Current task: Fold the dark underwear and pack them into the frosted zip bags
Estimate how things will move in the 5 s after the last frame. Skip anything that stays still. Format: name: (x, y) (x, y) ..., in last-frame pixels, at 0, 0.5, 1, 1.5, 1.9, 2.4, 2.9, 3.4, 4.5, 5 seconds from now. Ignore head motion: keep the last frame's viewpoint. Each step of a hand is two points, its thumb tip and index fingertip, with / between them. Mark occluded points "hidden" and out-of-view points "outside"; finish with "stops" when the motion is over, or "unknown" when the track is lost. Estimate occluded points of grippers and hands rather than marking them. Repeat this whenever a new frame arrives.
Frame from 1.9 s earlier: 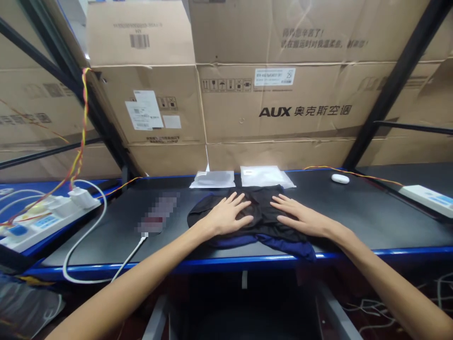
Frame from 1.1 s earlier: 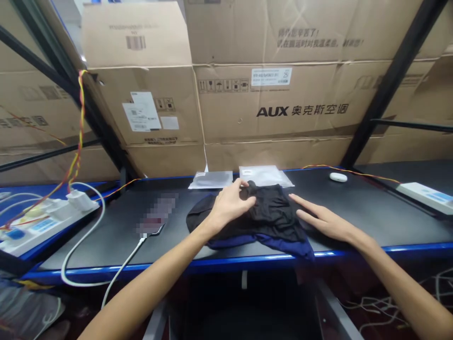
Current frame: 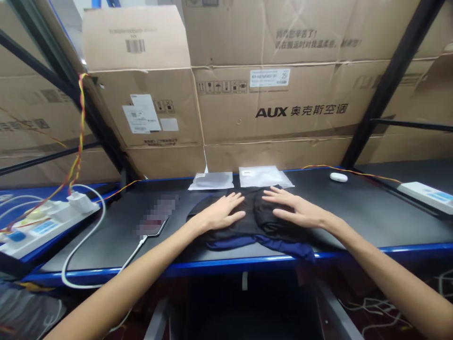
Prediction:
black underwear: (272, 210) (272, 210) (272, 210) (269, 212) (270, 212) (269, 209) (270, 205) (255, 200) (246, 196) (243, 195)
frosted zip bag: (261, 176) (261, 176) (260, 175) (242, 185) (241, 183) (241, 185) stops
left hand: (247, 214)/(247, 198) (246, 200)/(247, 192) (248, 194)/(250, 188) (228, 205)/(238, 200) (232, 199)/(236, 203) (234, 197)/(236, 198) (230, 197)/(233, 194) (236, 203)/(240, 196) (230, 204)/(238, 205) (228, 204)/(234, 207)
right hand: (275, 214)/(263, 198) (273, 226)/(259, 206) unknown

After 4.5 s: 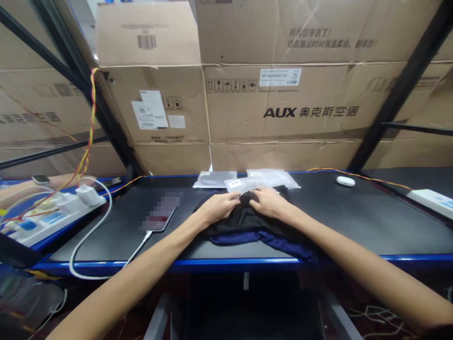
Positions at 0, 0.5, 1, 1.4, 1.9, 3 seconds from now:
left hand: (234, 204)/(242, 204) (233, 203)/(238, 206) (233, 203)/(239, 206) (234, 205)/(240, 206) (234, 205)/(240, 206) (223, 198)/(227, 200)
right hand: (249, 200)/(247, 196) (250, 206)/(242, 198) (243, 200)/(242, 194) (247, 198)/(240, 195) (248, 198)/(240, 192) (275, 201)/(268, 200)

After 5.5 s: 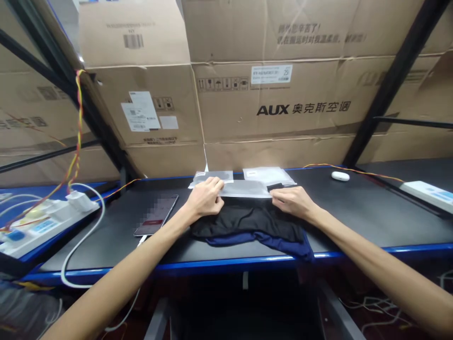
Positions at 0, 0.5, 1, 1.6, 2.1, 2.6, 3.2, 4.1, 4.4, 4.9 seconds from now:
black underwear: (243, 189) (236, 182) (216, 176) (212, 175) stops
black underwear: (245, 217) (245, 217) (245, 217) (245, 217) (245, 217) (250, 212) (251, 215) (249, 219) (247, 215) (246, 208)
frosted zip bag: (243, 189) (235, 182) (215, 176) (211, 175) stops
left hand: (219, 198)/(224, 191) (224, 188)/(235, 178) (212, 185)/(213, 173) (232, 220)/(239, 202) (233, 213)/(238, 199) (236, 189)/(244, 182) (232, 191)/(239, 191) (213, 241)/(214, 232) (212, 218)/(212, 222) (215, 200)/(211, 201)
right hand: (274, 197)/(273, 202) (269, 199)/(263, 198) (266, 203)/(261, 202) (259, 220)/(249, 203) (261, 217)/(250, 203) (272, 188)/(270, 188) (284, 194)/(276, 192) (292, 240)/(282, 231) (292, 226)/(284, 225) (279, 201)/(288, 203)

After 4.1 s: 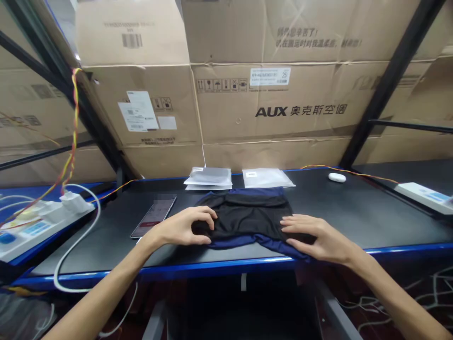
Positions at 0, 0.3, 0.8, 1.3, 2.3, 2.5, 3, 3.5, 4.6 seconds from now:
black underwear: (248, 220) (246, 216) (245, 209) (235, 208) (260, 208) (261, 209) (262, 209) (256, 209) (273, 205)
left hand: (212, 242)/(213, 233) (211, 219)/(211, 223) (213, 201)/(209, 202) (206, 204)/(186, 215) (253, 213)/(258, 207) (256, 225)/(259, 215) (258, 214)/(264, 208) (239, 203)/(225, 208) (292, 228)/(297, 213)
right hand: (290, 241)/(280, 231) (290, 227)/(282, 225) (277, 202)/(286, 204) (246, 214)/(244, 205) (272, 215)/(266, 203) (276, 217)/(269, 201) (276, 218)/(270, 202) (279, 217)/(273, 201) (301, 216)/(295, 203)

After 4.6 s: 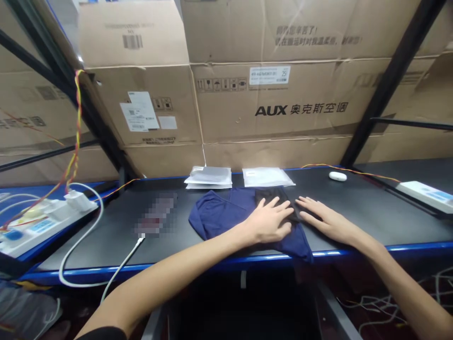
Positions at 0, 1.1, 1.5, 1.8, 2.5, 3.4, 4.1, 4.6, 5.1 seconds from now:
black underwear: (273, 204) (271, 210) (271, 210) (271, 210) (271, 211) (270, 205) (251, 206) (250, 205) (246, 195)
frosted zip bag: (267, 177) (267, 177) (267, 177) (266, 176) (248, 184) (239, 184) (245, 185) stops
left hand: (292, 227)/(297, 212) (238, 207)/(240, 198) (253, 195)/(256, 190) (252, 194)/(254, 187) (240, 207)/(247, 201) (235, 198)/(236, 201) (235, 201)/(242, 194) (234, 199)/(238, 195) (236, 202)/(239, 201)
right hand: (301, 215)/(295, 202) (268, 220)/(258, 202) (269, 220)/(258, 202) unknown

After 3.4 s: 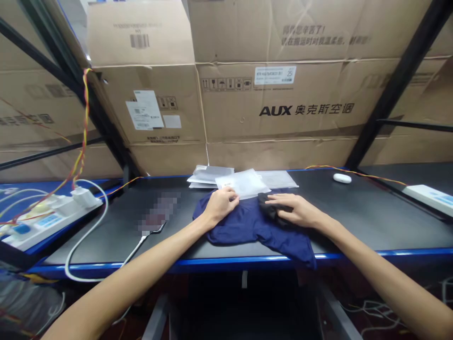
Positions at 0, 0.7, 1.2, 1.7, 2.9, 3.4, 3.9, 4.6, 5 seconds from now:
black underwear: (273, 206) (254, 206) (253, 205) (248, 195) (248, 196) (248, 188) (244, 189) stops
left hand: (238, 198)/(239, 201) (237, 201)/(245, 194) (237, 199)/(241, 195) (239, 201)/(241, 201) (236, 198)/(239, 199) (234, 201)/(239, 200) (230, 202)/(235, 201) (247, 202)/(256, 196) (251, 195)/(258, 194)
right hand: (278, 212)/(265, 203) (261, 218)/(246, 208) (258, 213)/(246, 202) (249, 197)/(248, 195) (252, 205)/(244, 197) (248, 200)/(243, 192) (253, 205)/(244, 198) (274, 200)/(266, 197) (276, 201)/(267, 196)

